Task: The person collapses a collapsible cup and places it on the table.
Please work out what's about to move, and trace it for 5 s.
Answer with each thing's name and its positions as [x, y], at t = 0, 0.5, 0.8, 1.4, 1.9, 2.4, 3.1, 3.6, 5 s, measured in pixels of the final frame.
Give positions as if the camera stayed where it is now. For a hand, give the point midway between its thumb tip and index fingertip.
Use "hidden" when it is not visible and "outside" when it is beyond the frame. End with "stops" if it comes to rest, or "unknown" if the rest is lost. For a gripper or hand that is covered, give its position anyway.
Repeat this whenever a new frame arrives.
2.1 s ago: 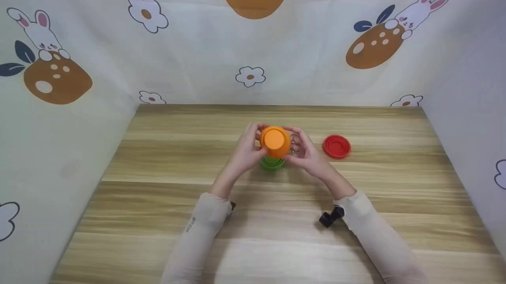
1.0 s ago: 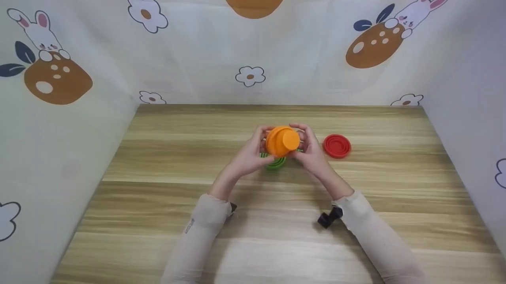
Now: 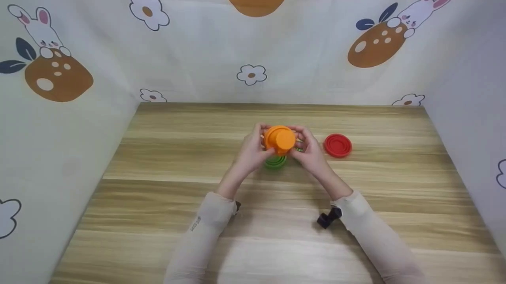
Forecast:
orange collapsible cup: [281, 140] [280, 140] [280, 138] [279, 139] [280, 139] [279, 146] stops

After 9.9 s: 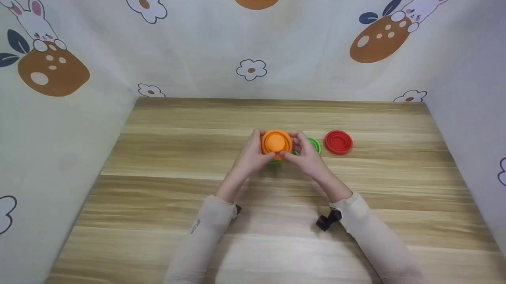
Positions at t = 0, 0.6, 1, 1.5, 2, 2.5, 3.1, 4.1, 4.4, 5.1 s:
left hand: [269, 146] [272, 146] [272, 145] [272, 145] [267, 144] [267, 144] [266, 145] [265, 141] [266, 141] [259, 140]

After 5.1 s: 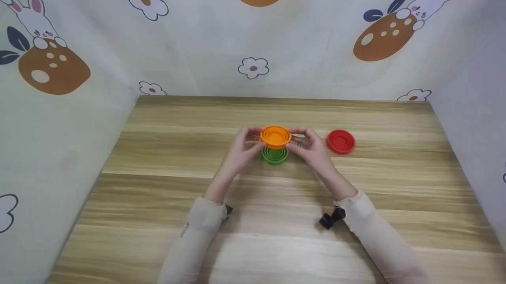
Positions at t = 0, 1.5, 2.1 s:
orange collapsible cup: [275, 137] [259, 129] [249, 128]
left hand: [261, 139] [245, 128] [235, 126]
right hand: [285, 141] [272, 136] [263, 138]

